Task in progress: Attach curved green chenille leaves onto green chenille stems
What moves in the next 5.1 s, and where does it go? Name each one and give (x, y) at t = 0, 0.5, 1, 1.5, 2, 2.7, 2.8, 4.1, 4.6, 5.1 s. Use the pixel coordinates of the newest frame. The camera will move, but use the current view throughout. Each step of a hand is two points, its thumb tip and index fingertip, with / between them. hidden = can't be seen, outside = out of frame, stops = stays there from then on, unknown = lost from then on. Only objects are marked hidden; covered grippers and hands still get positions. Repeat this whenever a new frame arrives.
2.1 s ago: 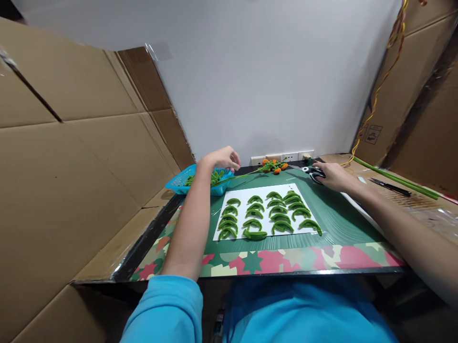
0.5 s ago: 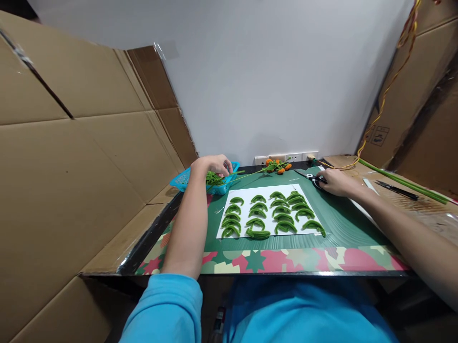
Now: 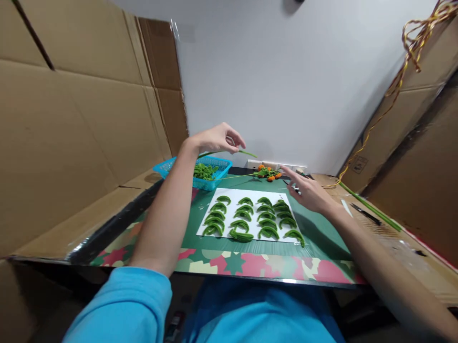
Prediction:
green chenille stem: (230, 150) (274, 113) (282, 130) (299, 105) (320, 104) (333, 109) (338, 108) (295, 132) (307, 120) (310, 121)
left hand: (241, 155)/(246, 150) (279, 123)/(275, 89) (290, 141)/(284, 142) (286, 118)/(282, 128) (296, 127)/(283, 157) (305, 131)/(287, 144) (304, 131)/(292, 135) (274, 124)/(270, 128) (281, 120)/(276, 126) (285, 118)/(278, 125)
right hand: (291, 187)/(282, 166) (280, 128)/(277, 84) (311, 114)/(304, 103) (305, 113)/(305, 128) (314, 103)/(314, 113) (326, 109)/(321, 97) (332, 107)/(326, 100) (300, 137)/(322, 150) (331, 101)/(340, 133) (333, 100)/(347, 128)

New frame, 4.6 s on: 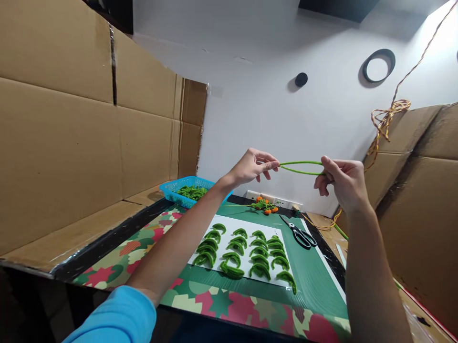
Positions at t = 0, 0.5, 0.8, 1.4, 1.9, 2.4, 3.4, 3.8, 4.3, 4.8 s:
right hand: (322, 158)/(331, 182) (324, 158)/(336, 179) (325, 156)/(339, 178) (323, 155)/(337, 177) (325, 156)/(338, 177) (324, 157)/(338, 177) (320, 159)/(335, 178) (321, 158)/(334, 178) (322, 159)/(335, 179) (328, 157)/(340, 178)

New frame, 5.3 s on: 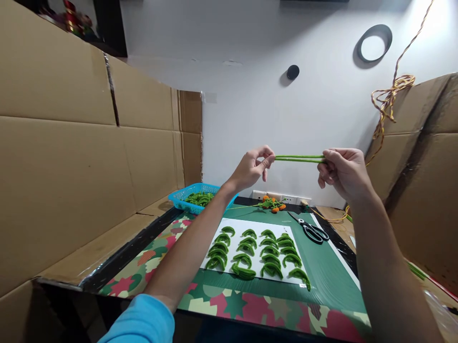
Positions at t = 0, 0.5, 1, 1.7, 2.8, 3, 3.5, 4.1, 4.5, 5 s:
green chenille stem: (300, 158) (300, 141) (302, 151) (294, 160) (294, 155) (293, 158) (293, 157) (296, 155) stops
left hand: (280, 157)/(272, 164) (272, 148)/(266, 158) (275, 157)/(268, 163) (273, 158)/(265, 164) (270, 152)/(262, 159) (269, 155)/(262, 161) (269, 153)/(262, 158) (271, 154)/(263, 161) (270, 154)/(262, 157) (271, 157)/(264, 162)
right hand: (319, 152)/(335, 169) (317, 153)/(320, 143) (319, 156)/(323, 142) (310, 164)/(318, 161) (314, 162)/(319, 156) (313, 162)/(319, 162) (316, 163)/(320, 161) (324, 158)/(325, 153) (323, 161)/(324, 158) (327, 162)/(327, 156)

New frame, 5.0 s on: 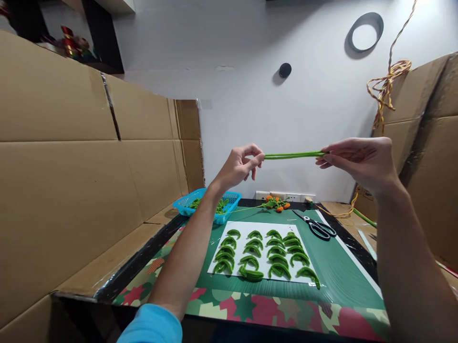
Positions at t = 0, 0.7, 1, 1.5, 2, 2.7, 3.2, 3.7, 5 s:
green chenille stem: (293, 155) (291, 168) (290, 171) (289, 174) (289, 177) (270, 159) (267, 156) (268, 168) (262, 171)
left hand: (267, 158)/(262, 163) (297, 176)/(293, 180) (299, 178)/(296, 185) (299, 184)/(295, 187) (299, 185)/(299, 184) (281, 152)/(277, 160) (275, 147)/(273, 151) (256, 139)/(265, 150) (251, 146)/(254, 153)
right hand: (323, 158)/(323, 152) (304, 155)/(303, 147) (294, 162)/(295, 160) (295, 160)/(294, 158) (290, 164)/(289, 158) (276, 175)/(277, 172) (275, 181)/(276, 182) (281, 186)/(281, 186) (269, 193)/(272, 195)

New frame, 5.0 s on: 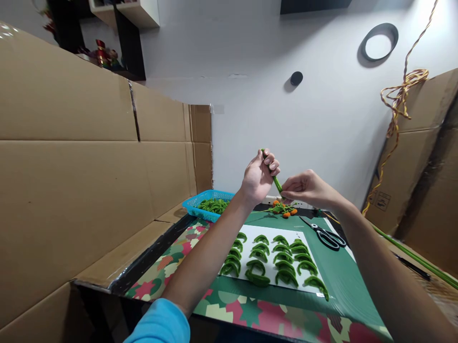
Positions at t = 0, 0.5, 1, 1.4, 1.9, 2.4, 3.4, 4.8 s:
right hand: (280, 196)/(281, 198) (277, 195)/(280, 203) (278, 200)/(291, 210) (277, 206)/(290, 212) (279, 207)/(293, 214) (280, 208)/(295, 216) (280, 208)/(295, 217) (280, 204)/(296, 213)

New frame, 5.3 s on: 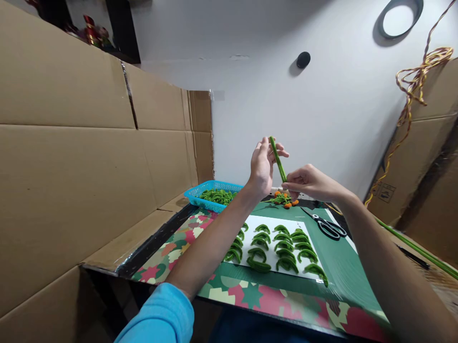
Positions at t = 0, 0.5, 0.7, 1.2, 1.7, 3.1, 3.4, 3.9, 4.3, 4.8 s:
green chenille stem: (278, 160) (295, 167) (301, 172) (308, 172) (312, 164) (322, 128) (363, 141) (354, 139) (346, 137) (329, 144)
left hand: (269, 137)/(277, 141) (288, 149)/(290, 147) (297, 158)/(296, 153) (309, 166)/(306, 167) (325, 170)/(325, 173) (291, 134)/(298, 134) (321, 154)/(325, 160) (322, 154)/(315, 157) (319, 156)/(315, 155) (306, 148)/(312, 148)
right hand: (280, 187)/(294, 196) (303, 189)/(317, 201) (312, 191)/(323, 203) (321, 187)/(331, 198) (317, 193)/(315, 190) (332, 147)/(336, 147) (330, 154)/(332, 151) (337, 137)/(339, 149) (327, 139)/(326, 144) (314, 144)/(314, 149)

